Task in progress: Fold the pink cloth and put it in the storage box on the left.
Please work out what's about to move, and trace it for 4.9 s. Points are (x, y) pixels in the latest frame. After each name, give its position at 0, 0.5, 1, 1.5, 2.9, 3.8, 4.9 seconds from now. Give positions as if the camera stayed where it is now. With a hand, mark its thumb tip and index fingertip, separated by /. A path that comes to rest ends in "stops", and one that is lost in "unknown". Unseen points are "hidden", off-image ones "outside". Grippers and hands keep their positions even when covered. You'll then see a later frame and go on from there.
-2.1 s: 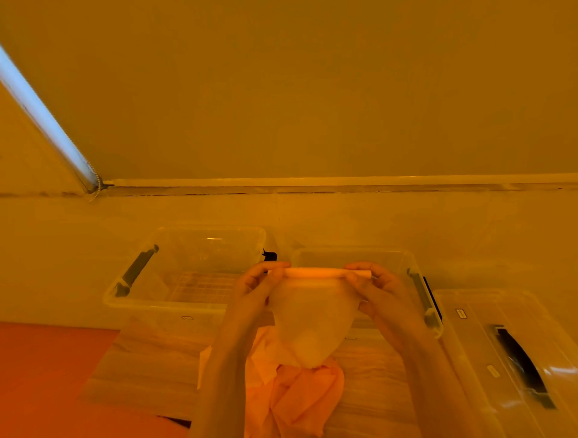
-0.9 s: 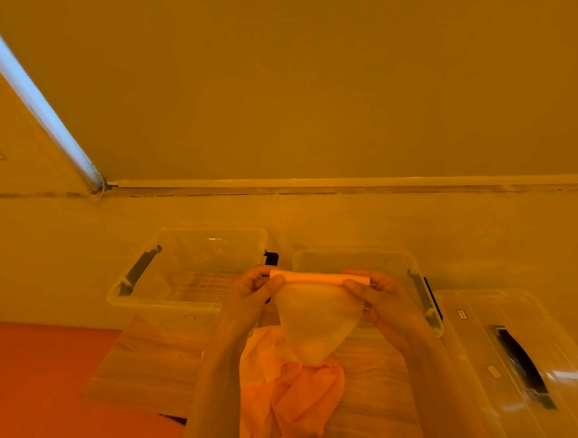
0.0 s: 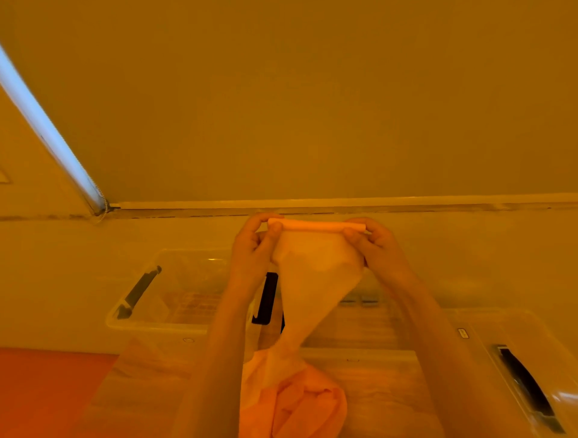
long pink cloth strip: (312, 275) (322, 184) (364, 122) (327, 258) (304, 316) (308, 325) (304, 333)
left hand: (278, 222)/(282, 218) (277, 104)/(283, 99) outside (291, 174)/(296, 171) (278, 272)/(283, 268) (281, 278)/(286, 275) (272, 289)/(276, 280)
right hand: (346, 230)/(342, 226) (362, 113)/(362, 105) outside (370, 182)/(366, 176) (344, 272)/(338, 270) (341, 280)/(338, 273) (337, 296)/(331, 288)

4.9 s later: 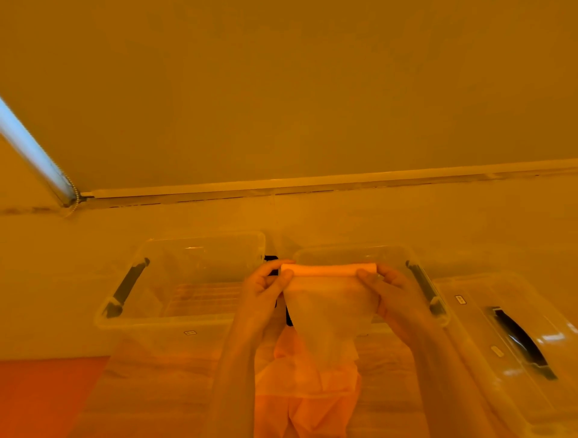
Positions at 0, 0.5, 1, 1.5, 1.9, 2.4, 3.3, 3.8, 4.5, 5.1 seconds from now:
left hand: (290, 270)/(294, 259) (289, 274)/(291, 259) (287, 270)/(294, 268) (288, 273)/(290, 263) (284, 269)/(287, 259) (280, 271)/(285, 267) (282, 266)/(285, 257) (284, 271)/(290, 264) (280, 267)/(288, 260) (277, 267)/(285, 262)
right hand: (358, 271)/(351, 264) (353, 274)/(348, 262) (354, 270)/(349, 265) (354, 276)/(349, 268) (353, 271)/(348, 264) (349, 275)/(342, 265) (347, 271)/(342, 264) (348, 273)/(341, 265) (341, 272)/(335, 267) (343, 271)/(338, 271)

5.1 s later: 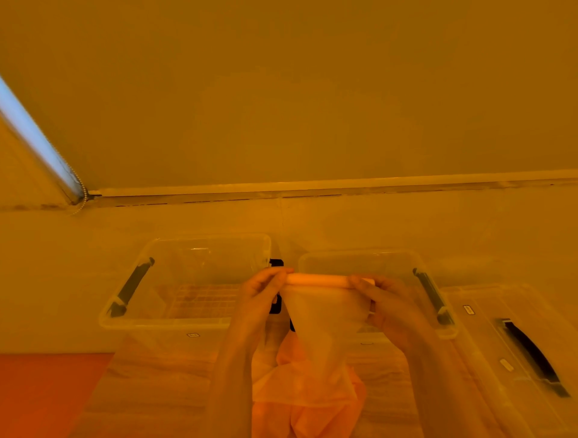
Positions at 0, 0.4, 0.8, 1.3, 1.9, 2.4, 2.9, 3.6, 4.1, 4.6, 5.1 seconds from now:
left hand: (283, 274)/(292, 269) (287, 276)/(294, 269) (282, 273)/(292, 269) (285, 275)/(294, 269) (285, 272)/(295, 272) (286, 270)/(293, 269) (289, 271)/(301, 272) (291, 267)/(301, 265) (291, 273)/(299, 265) (294, 279)/(296, 267) (291, 273)/(301, 274)

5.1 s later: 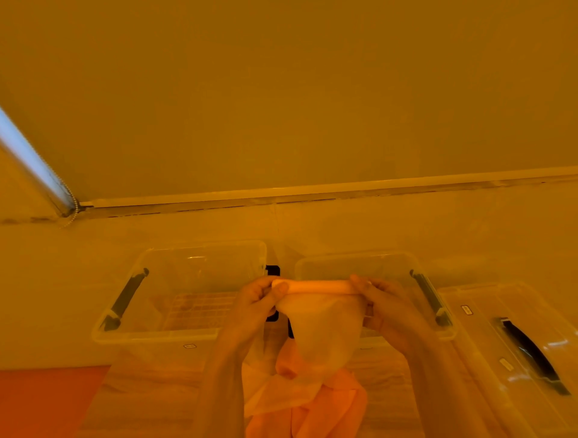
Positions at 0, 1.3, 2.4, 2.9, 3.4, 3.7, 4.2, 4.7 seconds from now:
long pink cloth strip: (323, 320) (320, 324) (313, 264) (351, 194) (378, 257) (399, 290) (418, 307) (422, 308)
left hand: (286, 281)/(296, 282) (282, 278)/(292, 289) (281, 203)/(287, 201) (298, 79)/(309, 72) (335, 194)/(342, 186) (363, 251)/(368, 248) (375, 261)/(385, 258) (382, 271)/(387, 261)
right hand: (349, 279)/(342, 281) (349, 299)/(344, 288) (347, 206)/(339, 205) (399, 77)/(396, 71) (403, 187)/(395, 184) (424, 250)/(414, 244) (433, 267)/(431, 262) (435, 272)/(429, 257)

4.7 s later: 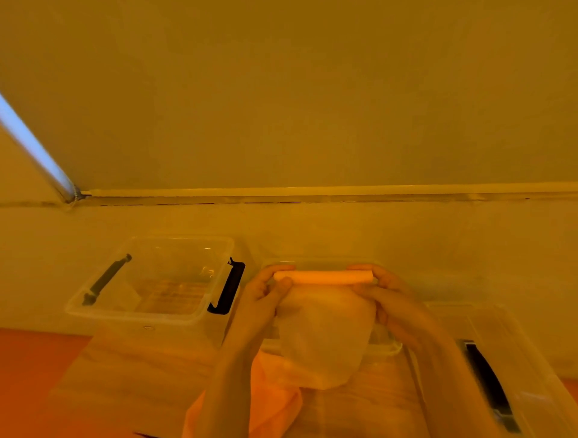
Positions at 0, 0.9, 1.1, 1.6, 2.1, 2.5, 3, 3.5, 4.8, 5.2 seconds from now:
long pink cloth strip: (325, 316) (325, 332) (322, 333) (320, 331) (321, 333) (317, 332) (316, 332) (317, 333) (317, 325) (317, 333)
left hand: (290, 276)/(296, 267) (282, 288)/(294, 283) (278, 287)/(292, 286) (276, 293)/(288, 287) (281, 293)/(289, 294) (282, 297)/(286, 290) (279, 294)/(287, 291) (278, 288)/(286, 283) (278, 292)/(285, 280) (275, 291)/(280, 276)
right hand: (350, 283)/(346, 267) (356, 303)/(348, 290) (353, 294)/(345, 283) (350, 301)/(342, 286) (348, 300)/(342, 293) (349, 304)/(341, 288) (351, 299)/(344, 292) (350, 289)/(343, 290) (348, 303)/(342, 286) (347, 296)/(340, 285)

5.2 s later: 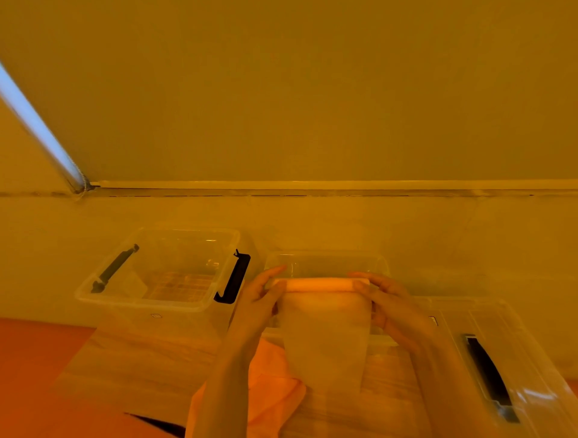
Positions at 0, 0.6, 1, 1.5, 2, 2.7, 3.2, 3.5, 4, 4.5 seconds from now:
long pink cloth strip: (323, 318) (321, 316) (321, 315) (322, 315) (323, 303) (319, 305) (310, 316) (306, 297) (311, 308) (318, 306)
left hand: (283, 277)/(288, 263) (279, 277)/(290, 276) (278, 283)/(286, 274) (278, 277)/(289, 276) (281, 280)/(287, 267) (275, 283)/(282, 271) (266, 285)/(273, 281) (262, 280)/(273, 271) (270, 279)/(277, 269) (275, 285)/(282, 275)
right hand: (353, 283)/(346, 273) (352, 277)/(345, 277) (353, 289)/(343, 277) (351, 279)/(346, 275) (349, 289)/(345, 273) (347, 292)/(342, 276) (340, 289)/(335, 277) (338, 293)/(333, 275) (343, 297)/(337, 277) (345, 286)/(338, 277)

